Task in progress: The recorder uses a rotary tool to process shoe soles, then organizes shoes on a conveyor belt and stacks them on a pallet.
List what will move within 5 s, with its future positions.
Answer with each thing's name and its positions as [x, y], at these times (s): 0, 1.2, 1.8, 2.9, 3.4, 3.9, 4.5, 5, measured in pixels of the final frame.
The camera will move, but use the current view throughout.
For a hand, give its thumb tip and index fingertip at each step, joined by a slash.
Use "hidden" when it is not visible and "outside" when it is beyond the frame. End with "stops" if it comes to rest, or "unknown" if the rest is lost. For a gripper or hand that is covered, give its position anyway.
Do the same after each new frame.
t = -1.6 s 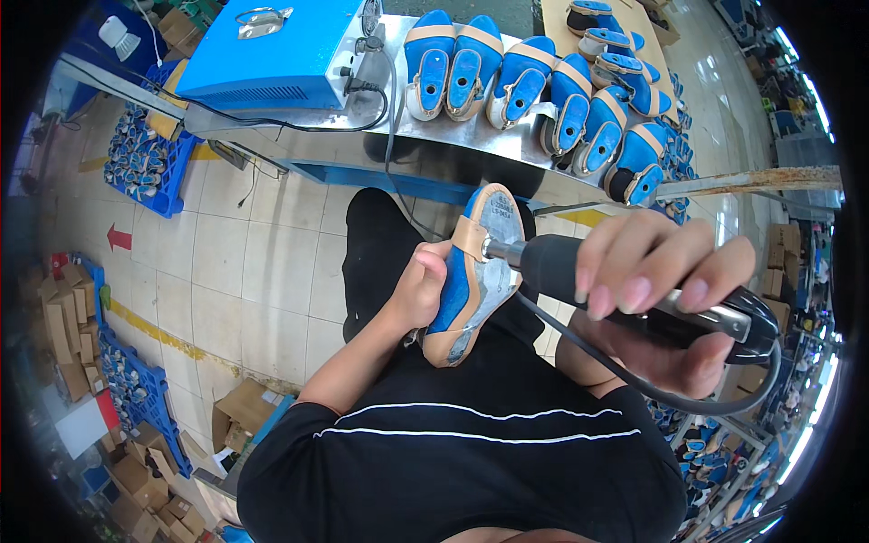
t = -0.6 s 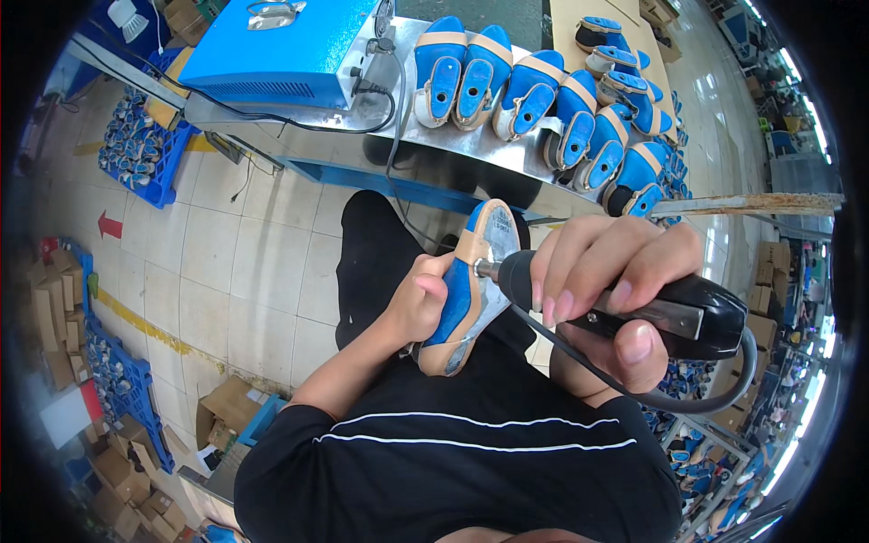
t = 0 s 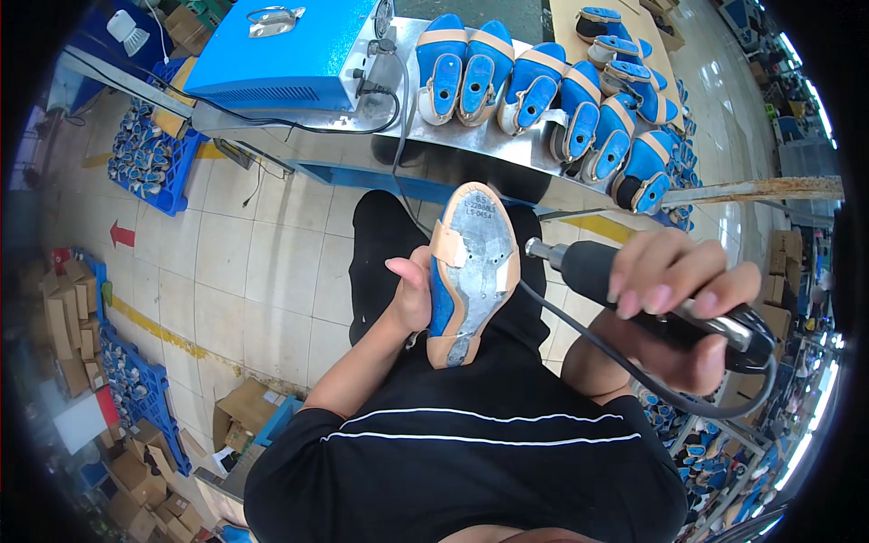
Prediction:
black corded rotary tool: [645, 296] [647, 260] [654, 286] [610, 301] [618, 298] [579, 343] [552, 334] [537, 336]
tan-strapped sandal on blue last: [470, 274] [463, 276] [451, 271] [450, 272] [456, 268] [445, 243] stops
left hand: [390, 269]/[485, 244] [383, 264]/[469, 227] [369, 264]/[448, 218] [373, 258]/[458, 227] [382, 242]/[466, 217] [371, 213]/[445, 184] [378, 212]/[439, 185] [383, 204]/[436, 191]
right hand: [707, 369]/[712, 304] [648, 289]/[640, 239] [710, 351]/[707, 291] [580, 351]/[599, 299] [600, 329]/[624, 285] [580, 406]/[597, 351] [535, 384]/[553, 335] [503, 376]/[528, 340]

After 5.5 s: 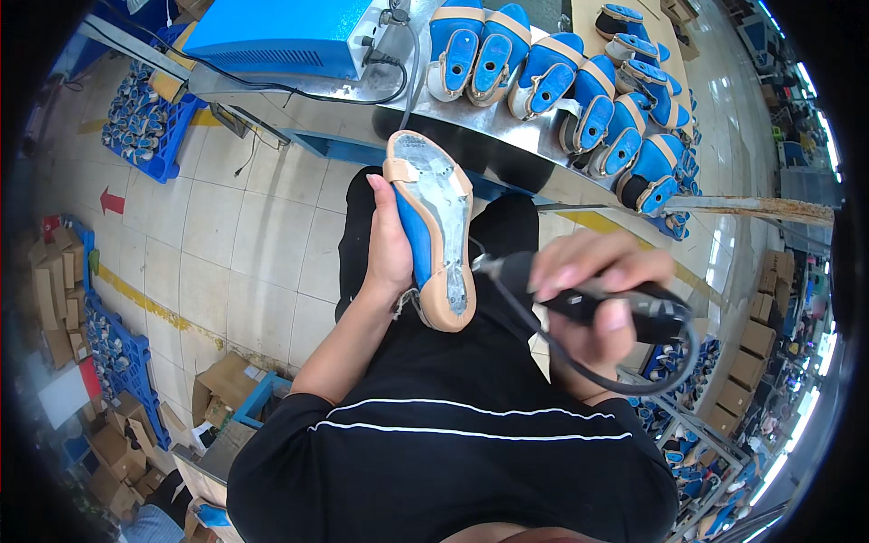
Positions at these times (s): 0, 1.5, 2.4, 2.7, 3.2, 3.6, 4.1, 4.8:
black corded rotary tool: [591, 296] [604, 300] [672, 287] [657, 308] [643, 334] [639, 321] [646, 299] [649, 290]
tan-strapped sandal on blue last: [429, 231] [444, 235] [420, 222] [457, 207] [664, 34] outside [639, 15] [634, 12]
left hand: [372, 175]/[437, 169] [379, 168]/[457, 167] [353, 163]/[427, 155] [414, 147]/[448, 136] [646, 64]/[649, 11] outside [629, 16]/[635, 14] [607, 16]/[624, 2]
right hand: [605, 328]/[619, 289] [577, 336]/[611, 296] [739, 304]/[728, 289] [712, 320]/[703, 309] [688, 343]/[678, 336] [679, 326]/[668, 320] [681, 298]/[672, 290] [675, 291]/[670, 282]

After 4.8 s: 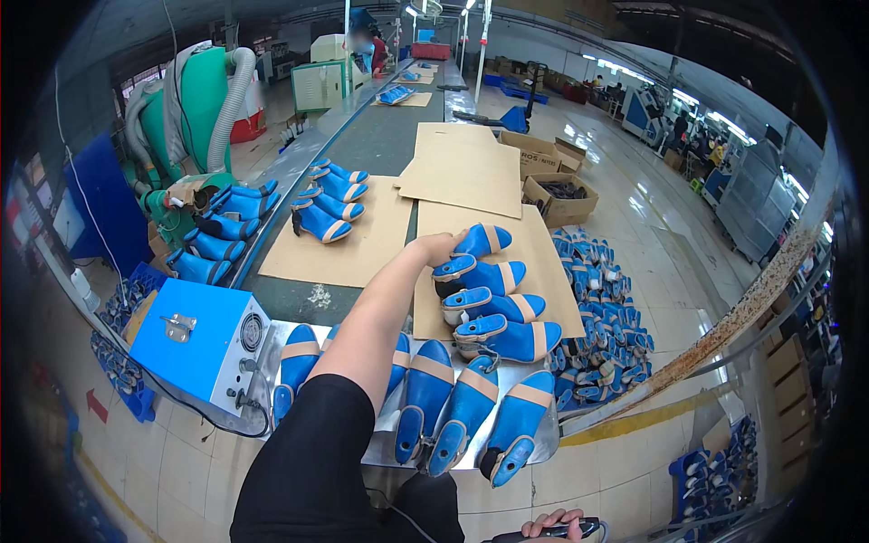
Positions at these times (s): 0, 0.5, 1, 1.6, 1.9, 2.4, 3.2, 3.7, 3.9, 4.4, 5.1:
black corded rotary tool: [546, 533] [552, 536] outside outside outside [244, 319] [213, 324] stops
left hand: [454, 264]/[468, 234] [452, 266]/[462, 244] [439, 260]/[438, 231] outside outside [72, 431]/[66, 423] [203, 494]/[206, 500] [216, 485]/[216, 489] [220, 453]/[223, 457] [243, 427]/[238, 448] [297, 301]/[277, 320]
right hand: [577, 522]/[565, 519] [581, 521]/[568, 520] [595, 539]/[575, 535] unknown

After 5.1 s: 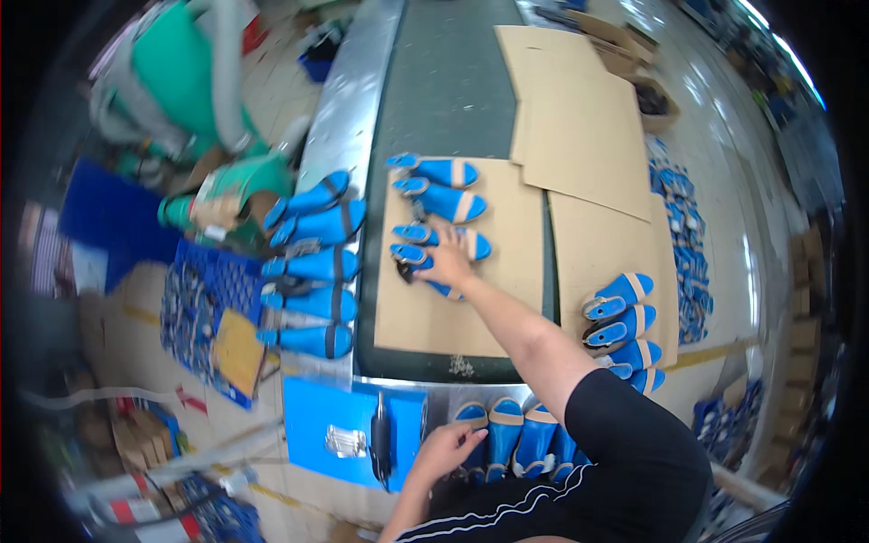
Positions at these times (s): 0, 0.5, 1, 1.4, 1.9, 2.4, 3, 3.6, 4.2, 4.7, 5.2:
tan-strapped sandal on blue last: [619, 293] [619, 293] [619, 293] [619, 293] [619, 293] [619, 293] [619, 293] [619, 293] [619, 293] [629, 297] [580, 341]
tan-strapped sandal with black heel on blue last: [622, 326] [622, 326] [622, 326] [622, 326] [622, 326] [622, 326] [622, 326] [622, 326] [622, 326] [627, 327] [602, 367]
pair of black-heeled sandals on blue lasts: [441, 261] [551, 235] [613, 220] stops
pair of tan-strapped sandals on blue lasts: [440, 187] [440, 187] [440, 187] [440, 187] [445, 197] [573, 212] [687, 428] [670, 451] [647, 510] outside [667, 487]
tan cardboard sheet: [459, 258] [459, 258] [468, 265] [461, 267] [462, 265] [444, 247] [551, 84] [591, 96] stops
left hand: [485, 433]/[467, 445] [473, 370]/[463, 366] [451, 340]/[439, 358] [449, 343]/[439, 357] [449, 342]/[439, 334] [451, 340]/[407, 327] [560, 125]/[545, 121] [514, 392]/[517, 391] [558, 450]/[557, 436] [604, 341]/[614, 309] [589, 394]/[564, 370]
right hand: [420, 274]/[425, 250] [543, 266]/[541, 248] [599, 203]/[614, 205] [517, 221]/[523, 200] [415, 218]/[412, 196] [567, 231]/[581, 210] [702, 446]/[707, 435] [674, 462]/[684, 448] [641, 522]/[651, 514] outside [661, 507]/[676, 490]

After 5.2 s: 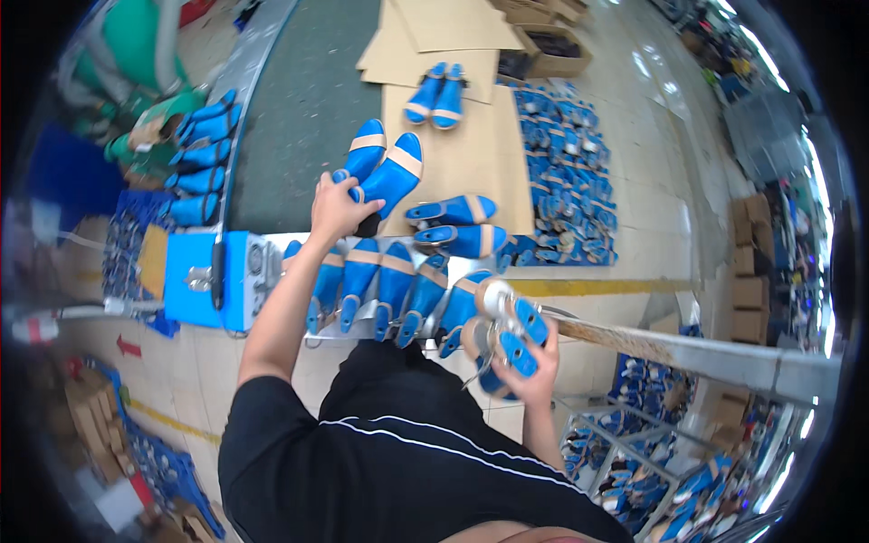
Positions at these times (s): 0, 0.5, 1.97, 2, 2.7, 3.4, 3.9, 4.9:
tan-strapped sandal on blue last: [360, 153] [262, 273] [304, 268] [308, 266] [553, 418] [694, 309] [725, 333] [712, 332]
tan-strapped sandal with black heel on blue last: [388, 181] [302, 300] [324, 311] [326, 310] [547, 446] [689, 332] [721, 345] [708, 341]
pair of white-heeled sandals on blue lasts: [458, 225] [458, 225] [484, 276] [490, 289] [570, 444] [659, 394] [691, 405] [699, 338]
pair of tan-strapped sandals on blue lasts: [504, 335] [450, 161] stops
left hand: [379, 207]/[356, 187] [299, 342]/[273, 332] [319, 339]/[300, 301] [320, 339]/[304, 303] [525, 451]/[517, 441] [685, 334]/[685, 314] [723, 342]/[722, 328] [708, 343]/[707, 334]
right hand: [495, 359]/[510, 332] [433, 176]/[429, 159] [477, 293]/[468, 297] [481, 320]/[471, 319] [557, 454]/[547, 461] [659, 396]/[647, 402] [692, 398]/[683, 405] [702, 339]/[700, 336]

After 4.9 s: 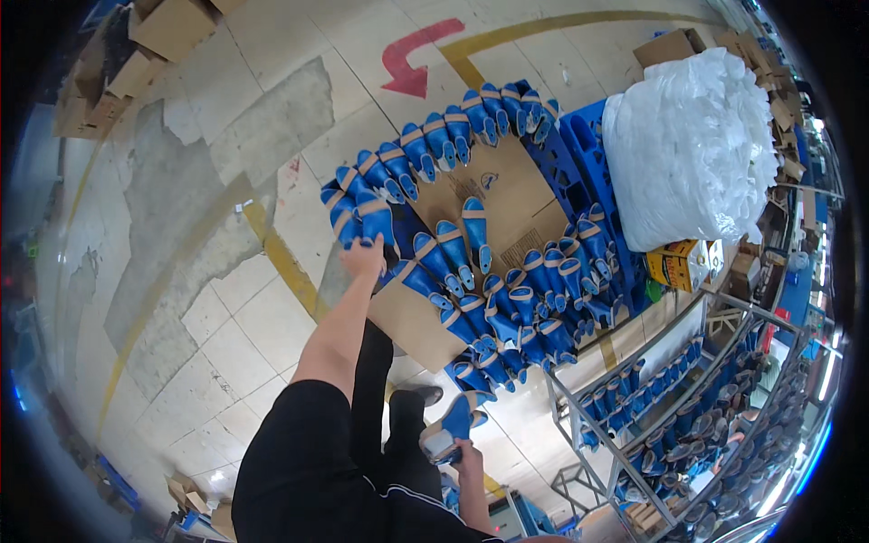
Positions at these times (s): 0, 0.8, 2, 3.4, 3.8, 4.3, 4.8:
tan-strapped sandal on blue last: [345, 220] [360, 193] [361, 195] hidden hidden hidden hidden
tan-strapped sandal with black heel on blue last: [375, 221] [384, 187] [382, 187] hidden hidden hidden hidden
pair of white-heeled sandals on blue lasts: [455, 428] [442, 421] [427, 155] hidden hidden hidden hidden
left hand: [387, 237]/[364, 239] [397, 206]/[377, 205] [306, 411]/[293, 410] [310, 390]/[309, 384] [393, 434]/[395, 423] [525, 478]/[518, 472] [581, 516]/[581, 509]
right hand: [461, 441]/[458, 446] [436, 440]/[442, 448] [422, 168]/[438, 157] [426, 482]/[433, 477] [428, 504]/[430, 498] [430, 510]/[422, 505] outside

